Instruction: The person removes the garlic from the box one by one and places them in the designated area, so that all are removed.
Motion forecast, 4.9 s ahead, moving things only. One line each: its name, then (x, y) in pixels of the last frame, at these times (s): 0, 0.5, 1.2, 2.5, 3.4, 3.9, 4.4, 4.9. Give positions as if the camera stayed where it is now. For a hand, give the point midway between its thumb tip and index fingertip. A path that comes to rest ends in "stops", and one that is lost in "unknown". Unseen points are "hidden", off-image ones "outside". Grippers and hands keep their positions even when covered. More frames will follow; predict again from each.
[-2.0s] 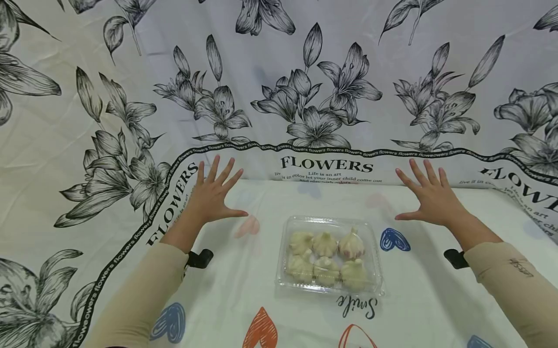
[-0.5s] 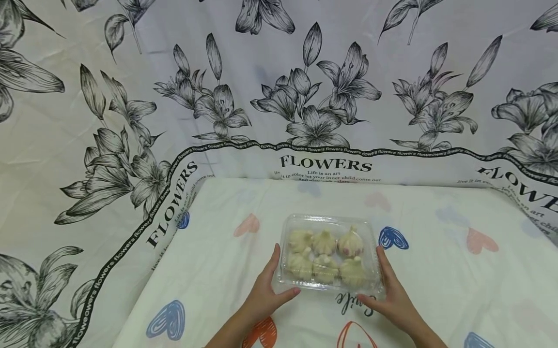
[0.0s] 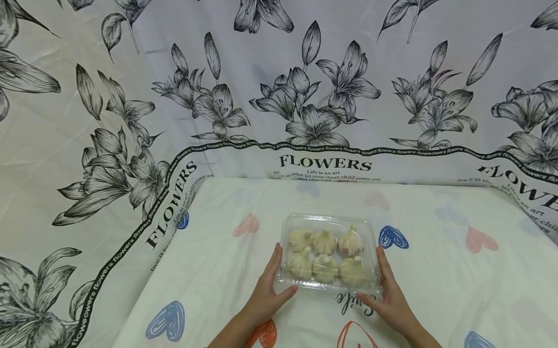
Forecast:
clear plastic clamshell box: (329, 252) (329, 252) (329, 251) (329, 238) stops
left hand: (283, 267) (280, 265) (278, 265) (278, 217) (283, 203) (273, 216) (280, 243) (280, 244)
right hand: (362, 271) (366, 272) (371, 270) (379, 220) (363, 207) (364, 208) (357, 217) (346, 228)

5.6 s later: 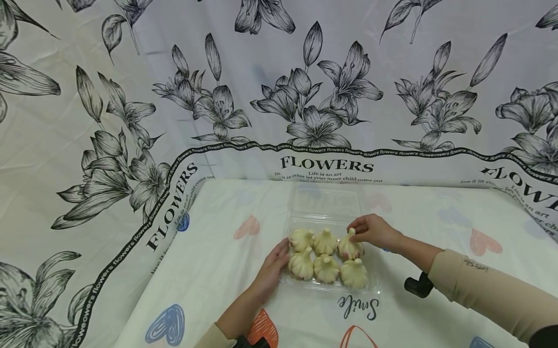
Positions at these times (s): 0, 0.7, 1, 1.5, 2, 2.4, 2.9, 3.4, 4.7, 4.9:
purple-streaked garlic bulb: (350, 247) (349, 248) (349, 247) (351, 245) (354, 235) (363, 227) (389, 214) (401, 210) (398, 210) (396, 207)
right hand: (343, 236) (341, 237) (341, 236) (343, 233) (349, 225) (363, 216) (388, 204) (400, 199) stops

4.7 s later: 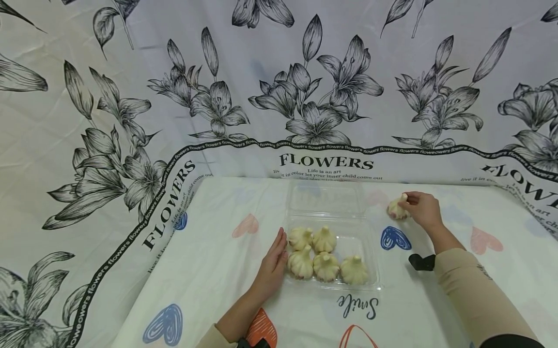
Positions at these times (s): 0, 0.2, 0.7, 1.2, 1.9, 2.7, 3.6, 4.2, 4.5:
white garlic bulb: (354, 271) (354, 271) (354, 271) (354, 271) (354, 271) (354, 271) (352, 273) (354, 260) (363, 245)
right hand: (399, 199) (398, 198) (404, 192) (384, 202) (364, 229) (345, 255) (343, 268) (349, 253) (360, 238)

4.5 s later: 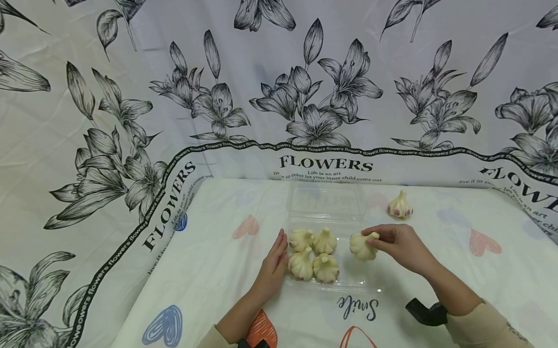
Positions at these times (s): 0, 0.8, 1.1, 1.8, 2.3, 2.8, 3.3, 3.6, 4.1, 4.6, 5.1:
white garlic bulb: (364, 246) (419, 208) (433, 204) (433, 209) stops
right hand: (360, 239) (419, 201) (433, 197) (433, 199) (435, 203) (438, 202) (444, 190) (437, 186) (407, 195) (378, 207) (344, 232)

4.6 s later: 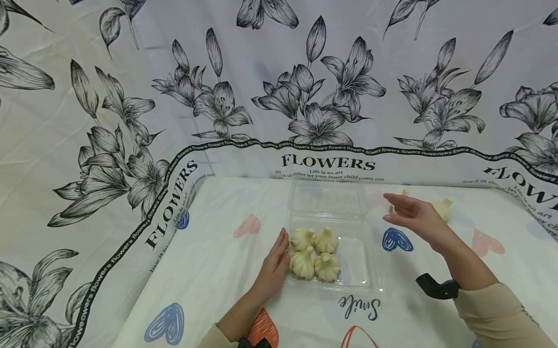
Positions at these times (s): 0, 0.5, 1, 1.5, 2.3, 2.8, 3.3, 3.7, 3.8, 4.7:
purple-streaked garlic bulb: (327, 268) (327, 268) (327, 268) (327, 268) (326, 269) (326, 266) (327, 257) (341, 248) (345, 247) (382, 242)
right hand: (381, 206) (346, 231) (324, 253) (312, 262) (315, 263) (315, 261) (320, 253) (336, 237) (339, 236) (383, 232)

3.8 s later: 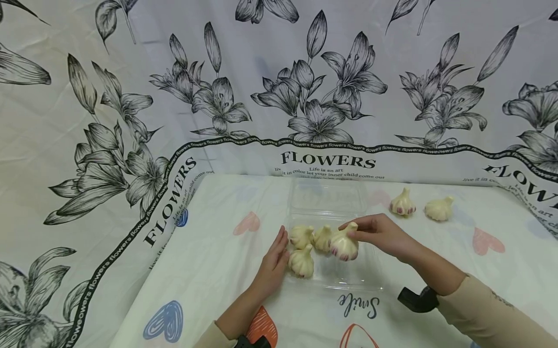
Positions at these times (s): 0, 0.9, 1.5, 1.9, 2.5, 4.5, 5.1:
purple-streaked garlic bulb: (344, 246) (383, 241) (413, 244) (432, 241) (467, 224) (468, 212) (472, 209)
right hand: (339, 235) (383, 231) (415, 235) (437, 235) (475, 217) (483, 205) unknown

